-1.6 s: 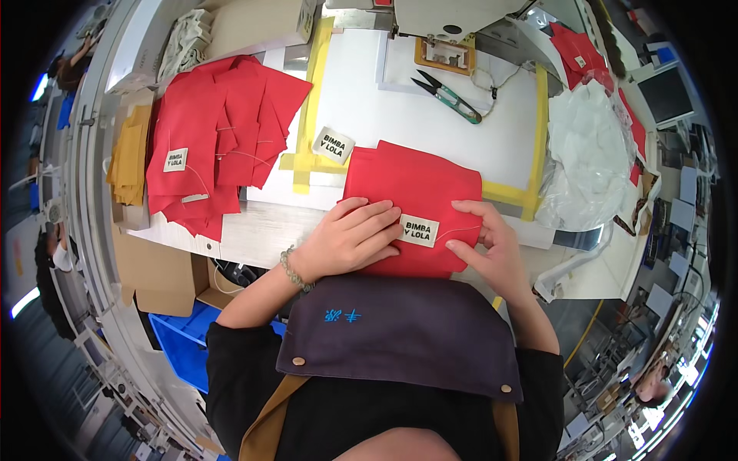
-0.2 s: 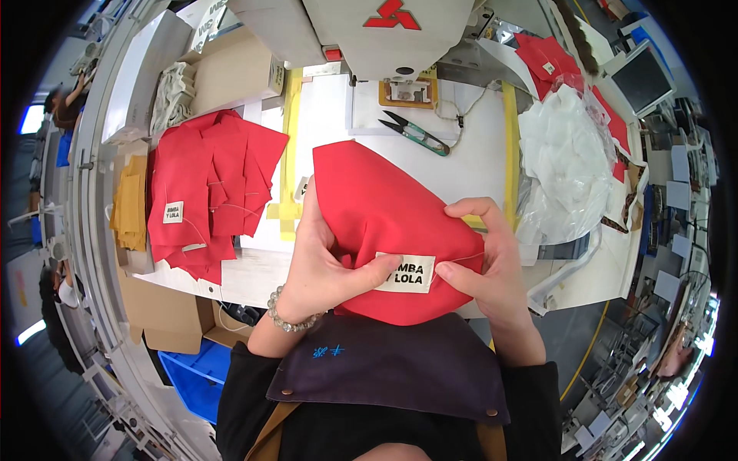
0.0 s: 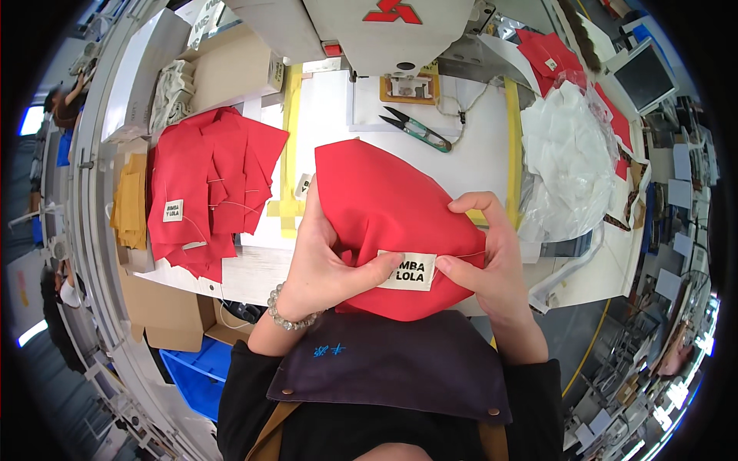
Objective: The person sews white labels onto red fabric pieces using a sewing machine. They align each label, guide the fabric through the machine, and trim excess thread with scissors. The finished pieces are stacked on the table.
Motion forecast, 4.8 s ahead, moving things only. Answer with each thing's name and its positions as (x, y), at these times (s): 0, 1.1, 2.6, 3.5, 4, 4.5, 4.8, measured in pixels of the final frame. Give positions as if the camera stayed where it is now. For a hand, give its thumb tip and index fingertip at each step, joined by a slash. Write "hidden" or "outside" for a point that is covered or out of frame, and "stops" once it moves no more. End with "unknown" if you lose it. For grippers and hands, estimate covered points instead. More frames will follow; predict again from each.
red fabric piece with sewn label: (395, 234) (404, 234) (402, 233) (411, 221) (414, 223) (401, 211) (407, 205)
left hand: (397, 260)/(357, 161) (405, 269)/(375, 168) (402, 254)/(375, 176) (407, 244)/(375, 165) (410, 251)/(383, 170) (398, 235)/(361, 154) (403, 228)/(373, 155)
right hand: (438, 266)/(449, 208) (439, 262)/(475, 242) (438, 258)/(469, 226) (446, 247)/(479, 205) (443, 253)/(477, 218) (445, 239)/(472, 196) (438, 232)/(469, 190)

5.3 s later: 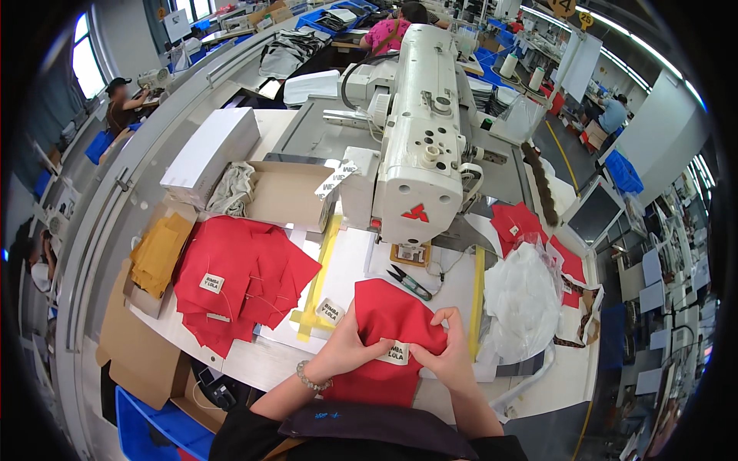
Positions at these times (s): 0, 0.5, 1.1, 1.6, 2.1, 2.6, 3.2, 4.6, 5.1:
right hand: (410, 347)/(433, 323) (406, 349)/(428, 330) (408, 344)/(433, 333) (402, 336)/(432, 325) (400, 332)/(424, 326) (393, 333)/(410, 330) (390, 338)/(404, 342) (409, 336)/(438, 318) (411, 342)/(440, 316)

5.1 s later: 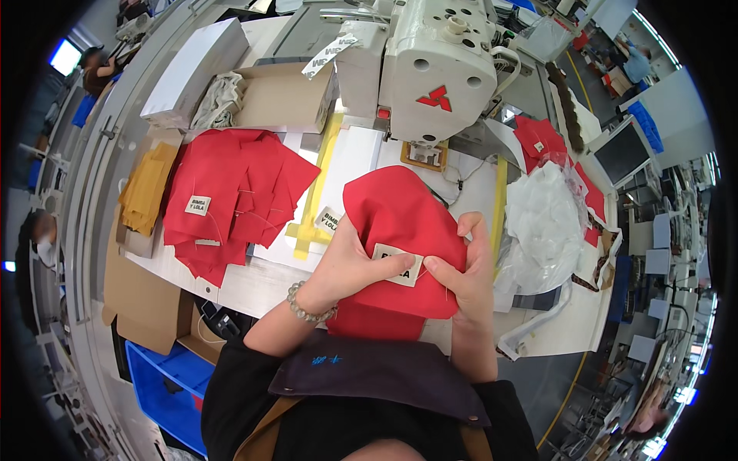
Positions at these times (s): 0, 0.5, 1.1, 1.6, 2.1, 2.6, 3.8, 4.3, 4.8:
red fabric piece with sewn label: (405, 242) (404, 243) (382, 244) (216, 193) stops
green thread snips: (439, 199) (439, 199) (439, 199) (439, 199) (464, 227) (486, 253) stops
left hand: (415, 260)/(400, 198) (417, 266)/(403, 198) (358, 230)/(360, 222) (175, 196)/(142, 167) (244, 173)/(225, 134) (356, 208)/(362, 170) (381, 235)/(396, 196) (415, 207)/(426, 190) (407, 216)/(422, 181)
right hand: (425, 262)/(460, 231) (430, 265)/(459, 230) (431, 274)/(452, 240) (451, 227)/(456, 215) (442, 245)/(448, 241) (505, 263)/(513, 253) (506, 254)/(509, 250) (437, 203)/(438, 197) (425, 216)/(430, 190)

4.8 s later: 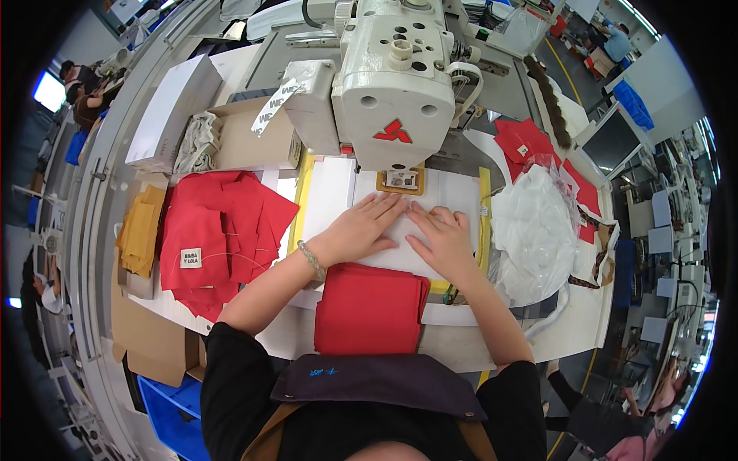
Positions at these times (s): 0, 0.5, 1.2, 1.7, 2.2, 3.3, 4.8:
plain red fabric piece: (370, 309) (370, 309) (370, 309) (370, 309) (370, 309) (372, 308) (439, 195)
left hand: (392, 241)/(403, 203) (411, 233)/(406, 191) (424, 230)/(413, 182) (425, 230)/(415, 181) (410, 215)/(415, 182) (399, 295)/(399, 291) (392, 225)/(406, 216)
right hand: (410, 238)/(412, 213) (403, 234)/(406, 202) (395, 230)/(401, 204) (394, 232)/(401, 205) (414, 259)/(420, 227) (437, 296)/(448, 270) (458, 213)/(469, 170)

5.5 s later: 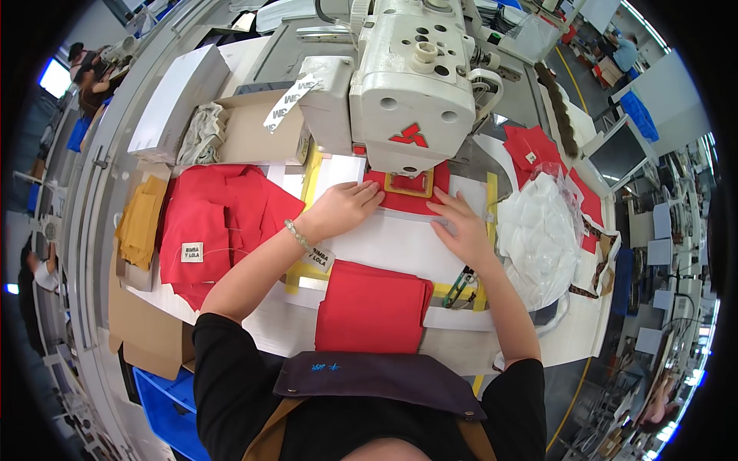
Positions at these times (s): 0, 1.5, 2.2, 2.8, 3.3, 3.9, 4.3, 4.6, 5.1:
white BIMBA Y LOLA label: (319, 257) (319, 257) (319, 257) (319, 257) (331, 254) (408, 197) (409, 185) stops
left hand: (370, 208)/(376, 194) (363, 216)/(359, 209) (362, 216)/(357, 211) (340, 227)/(342, 214) (335, 246)/(330, 242) (391, 202)/(392, 196) (400, 222)/(405, 200) (401, 223)/(404, 195) (407, 228)/(405, 192)
right hand: (435, 225)/(432, 205) (448, 220)/(443, 205) (447, 217)/(443, 201) (449, 216)/(445, 200) (407, 244)/(406, 227) (420, 194)/(417, 186) (418, 181)/(418, 179) (417, 179)/(420, 179) (422, 183)/(425, 179)

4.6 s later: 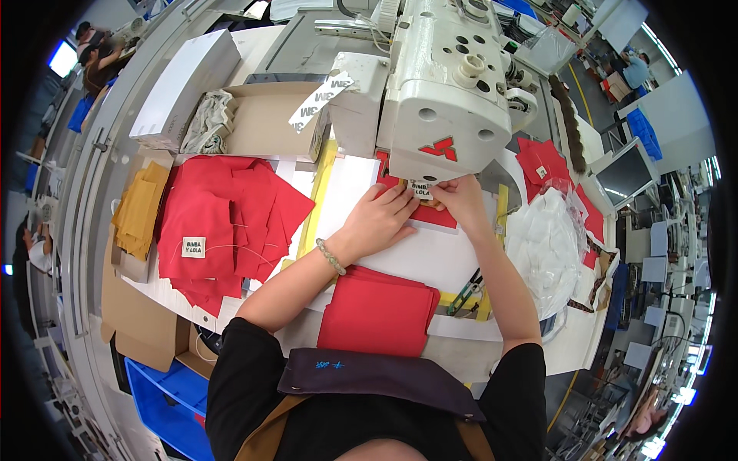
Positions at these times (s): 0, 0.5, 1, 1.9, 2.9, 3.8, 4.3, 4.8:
left hand: (410, 228)/(415, 200) (416, 234)/(417, 197) (415, 234)/(417, 198) (407, 224)/(395, 173) (408, 223)/(397, 175) (407, 226)/(397, 179) (403, 215)/(391, 170) (404, 211)/(394, 166)
right hand: (429, 185)/(431, 185) (434, 189)/(437, 185) (440, 216)/(431, 200) (431, 216)/(418, 195) (431, 217)/(419, 194) (435, 221)/(418, 200) (434, 209)/(418, 188) (436, 207)/(422, 188)

